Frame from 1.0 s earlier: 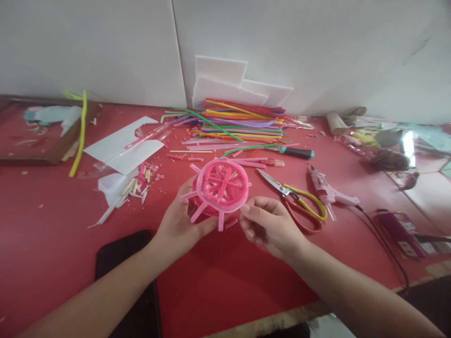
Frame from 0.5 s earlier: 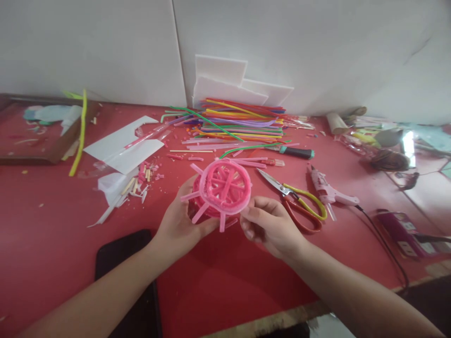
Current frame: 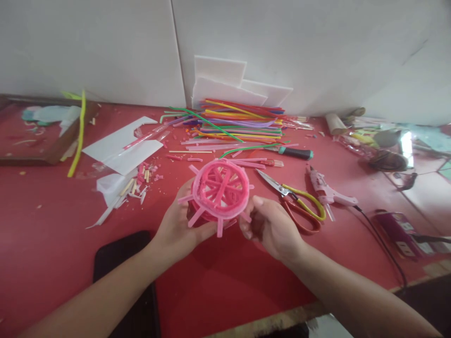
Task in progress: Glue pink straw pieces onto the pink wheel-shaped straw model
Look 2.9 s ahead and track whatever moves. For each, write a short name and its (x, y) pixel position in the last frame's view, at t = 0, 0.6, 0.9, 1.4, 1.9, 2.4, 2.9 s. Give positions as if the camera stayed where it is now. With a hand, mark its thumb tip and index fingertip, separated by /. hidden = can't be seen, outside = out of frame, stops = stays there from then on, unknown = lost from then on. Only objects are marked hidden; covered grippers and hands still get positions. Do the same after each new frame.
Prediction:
pink wheel-shaped straw model: (220, 192) (215, 196) (221, 187) (179, 157) (145, 154) (137, 156) (169, 165)
left hand: (227, 220)/(215, 183) (229, 242)/(232, 210) (223, 222)/(217, 192) (192, 183)/(178, 186) (168, 174)/(154, 181) (162, 176)/(154, 186) (183, 185)/(172, 182)
right hand: (250, 198)/(248, 221) (241, 209)/(239, 195) (240, 208)/(241, 209) (227, 224)/(226, 221) (223, 203)/(223, 207) (191, 170)/(185, 172) (219, 168)/(207, 164)

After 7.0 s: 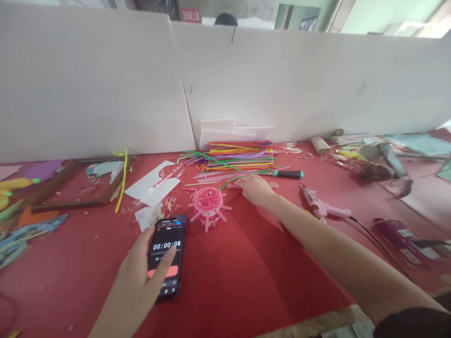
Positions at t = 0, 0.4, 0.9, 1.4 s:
bunch of pink straws: (238, 185) (252, 183) (244, 230) (240, 236)
left hand: (167, 244)/(155, 225) (237, 298)/(243, 265) (242, 240)/(240, 230) (243, 235)/(245, 244)
right hand: (244, 189)/(236, 188) (246, 180)/(236, 178) (246, 237)/(238, 235) (241, 244)/(238, 244)

